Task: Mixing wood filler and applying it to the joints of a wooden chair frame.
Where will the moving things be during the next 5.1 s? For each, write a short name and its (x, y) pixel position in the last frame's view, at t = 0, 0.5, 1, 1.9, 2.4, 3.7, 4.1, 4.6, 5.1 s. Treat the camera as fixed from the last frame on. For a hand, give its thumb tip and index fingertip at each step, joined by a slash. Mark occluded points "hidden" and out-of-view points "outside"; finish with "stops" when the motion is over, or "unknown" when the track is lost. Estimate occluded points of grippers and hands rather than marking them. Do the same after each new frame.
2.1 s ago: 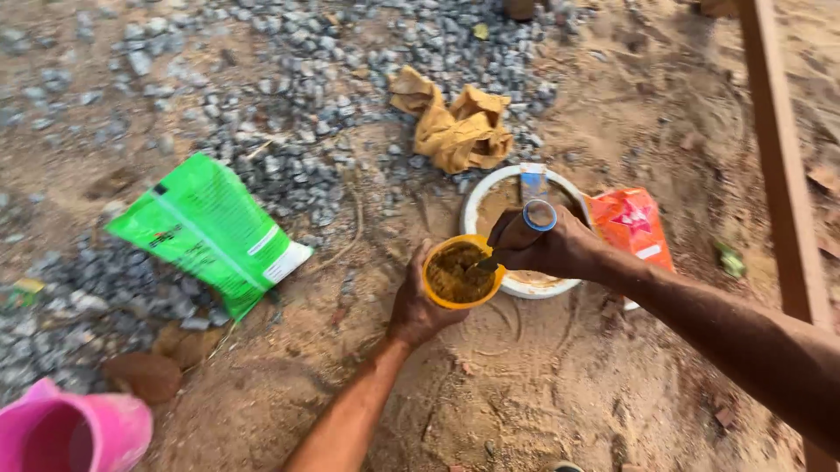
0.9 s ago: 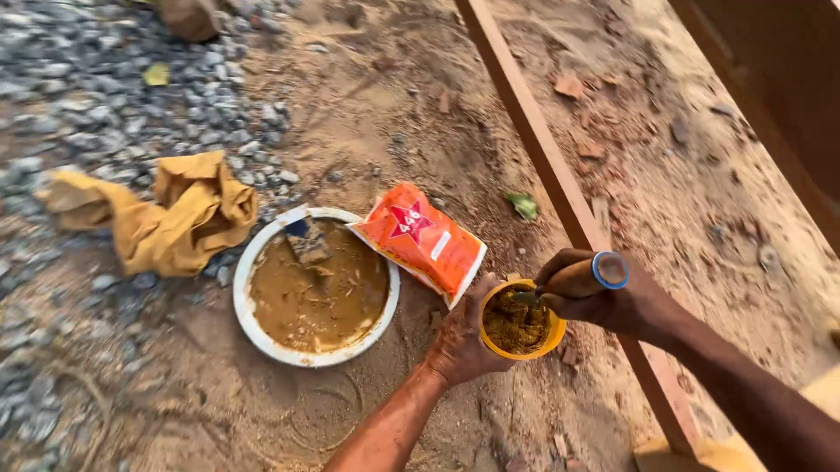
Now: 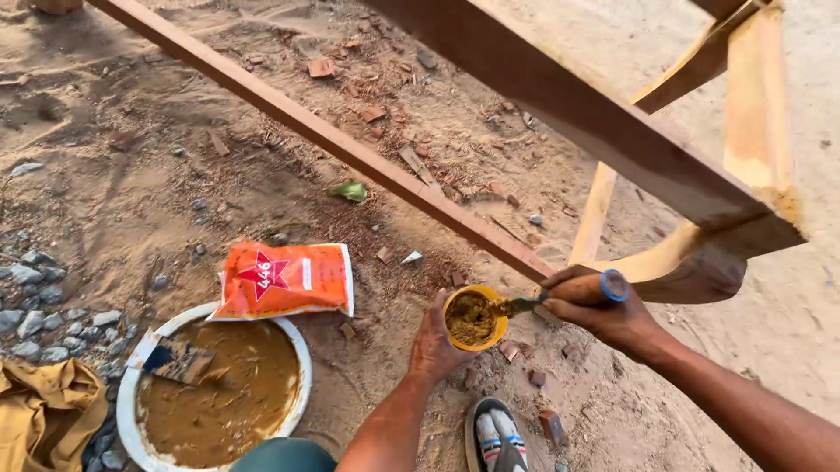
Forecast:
wooden-handled chisel with blue cap: (571, 292) (529, 298) (508, 294) (540, 300) (548, 286) (526, 321) (534, 300) (525, 310) (517, 300)
left hand: (478, 352)/(443, 288) (488, 351)/(458, 295) (484, 364)/(454, 304) (482, 361)/(443, 301) (485, 361)/(444, 300) (491, 369)/(443, 294) stops
right hand: (548, 307)/(545, 288) (521, 314)/(520, 306) (501, 325)/(482, 308) (519, 305)/(518, 306) (524, 302)/(522, 288) (511, 342)/(507, 334) (520, 319)/(517, 305) (510, 334)/(508, 326) (498, 313)/(502, 306)

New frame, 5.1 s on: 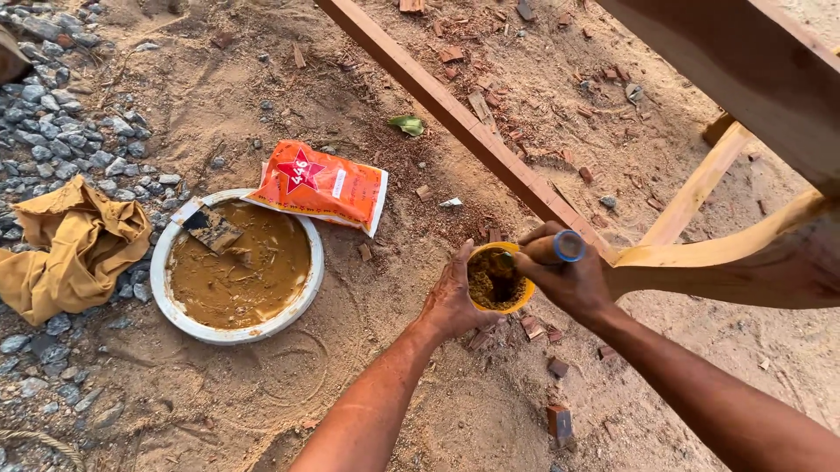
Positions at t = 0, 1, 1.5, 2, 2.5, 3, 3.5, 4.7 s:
wooden-handled chisel with blue cap: (541, 256) (530, 266) (574, 267) (572, 292) (597, 267) (554, 270) stops
right hand: (515, 263)/(523, 258) (515, 291)/(503, 272) (549, 272)/(553, 263) (555, 284)/(559, 289) (572, 259)/(576, 257) (531, 275)/(532, 266) (542, 286)/(536, 271) (537, 298)/(530, 285)

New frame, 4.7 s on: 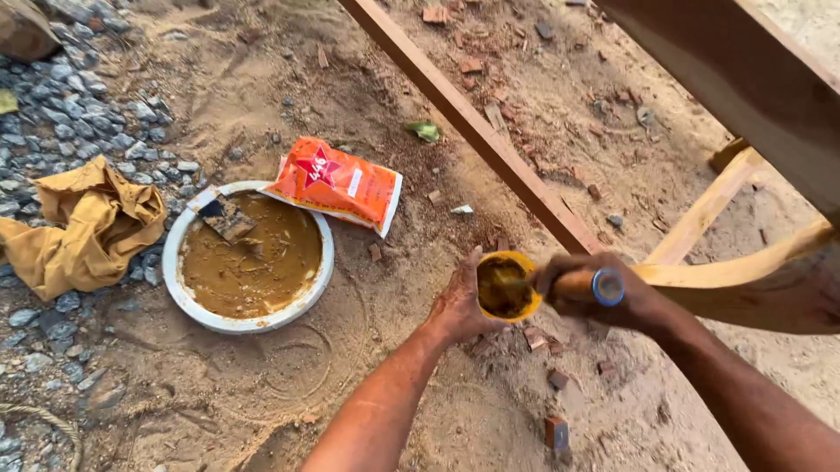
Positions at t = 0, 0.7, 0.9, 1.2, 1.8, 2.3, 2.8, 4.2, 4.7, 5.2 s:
wooden-handled chisel with blue cap: (568, 285) (572, 276) (568, 285) (546, 276) (556, 279) (541, 253) (581, 287) (549, 266) (564, 238) (585, 268)
right hand: (550, 311)/(543, 298) (546, 292)/(547, 280) (536, 297)/(540, 287) (518, 290)/(520, 279) (531, 292)/(539, 291) (513, 260)/(519, 248) (550, 297)/(554, 290) (523, 279)/(530, 272) (553, 215)/(564, 219) (605, 224)/(601, 244)

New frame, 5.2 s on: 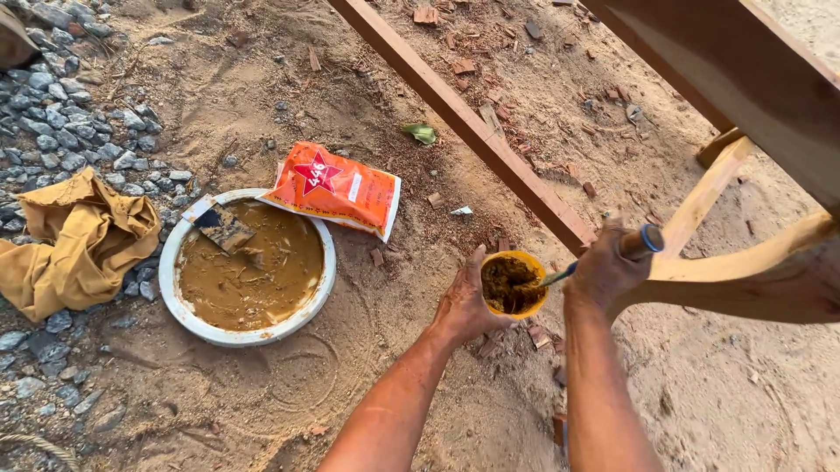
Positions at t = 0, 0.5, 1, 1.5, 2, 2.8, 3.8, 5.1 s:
wooden-handled chisel with blue cap: (598, 260) (540, 244) (600, 253) (544, 261) (572, 274) (584, 268) (620, 288) (599, 260)
right hand: (617, 216)/(615, 236) (538, 213)/(540, 229) (640, 214)/(632, 226) (538, 232)/(543, 245) (554, 254)/(565, 265) (593, 233)/(599, 245) (671, 252)/(661, 277) (624, 219)/(613, 235)

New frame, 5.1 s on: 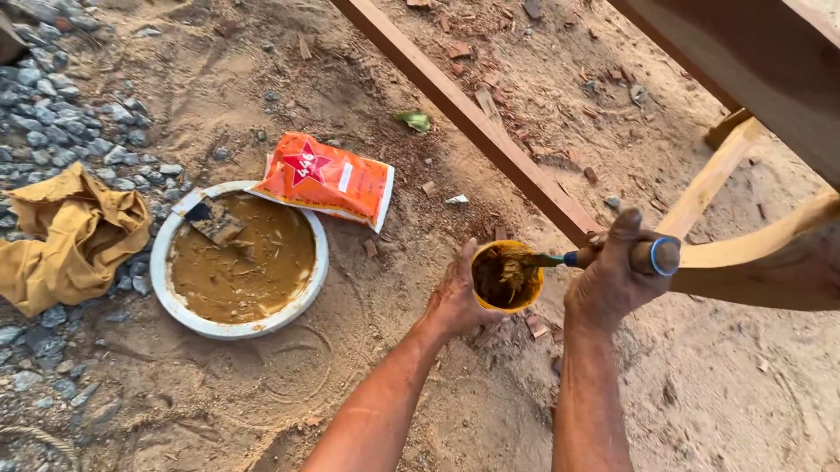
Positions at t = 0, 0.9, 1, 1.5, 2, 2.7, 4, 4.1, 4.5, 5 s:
wooden-handled chisel with blue cap: (604, 257) (582, 246) (584, 246) (551, 256) (567, 255) (593, 249) (571, 234) (543, 237) (566, 244) (549, 215)
right hand: (630, 214)/(618, 230) (595, 198)/(596, 218) (599, 203)/(597, 225) (557, 220)/(561, 238) (589, 227)/(580, 242) (619, 201)/(609, 223) (593, 196)/(583, 216) (556, 198)/(550, 219) (567, 202)/(570, 227) (543, 170)/(550, 192)

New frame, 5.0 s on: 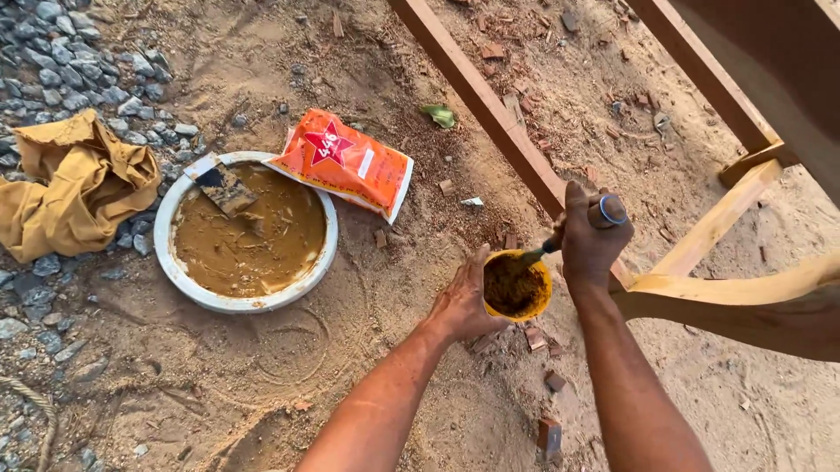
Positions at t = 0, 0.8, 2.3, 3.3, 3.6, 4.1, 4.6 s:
wooden-handled chisel with blue cap: (571, 232) (588, 319) (572, 289) (588, 259) (591, 313) (634, 312) (596, 278)
right hand: (571, 188)/(575, 209) (664, 309)/(636, 311) (611, 254)/(598, 278) (597, 208)/(601, 220) (639, 287)/(625, 299) (719, 296)/(684, 309) (633, 227)/(627, 248)

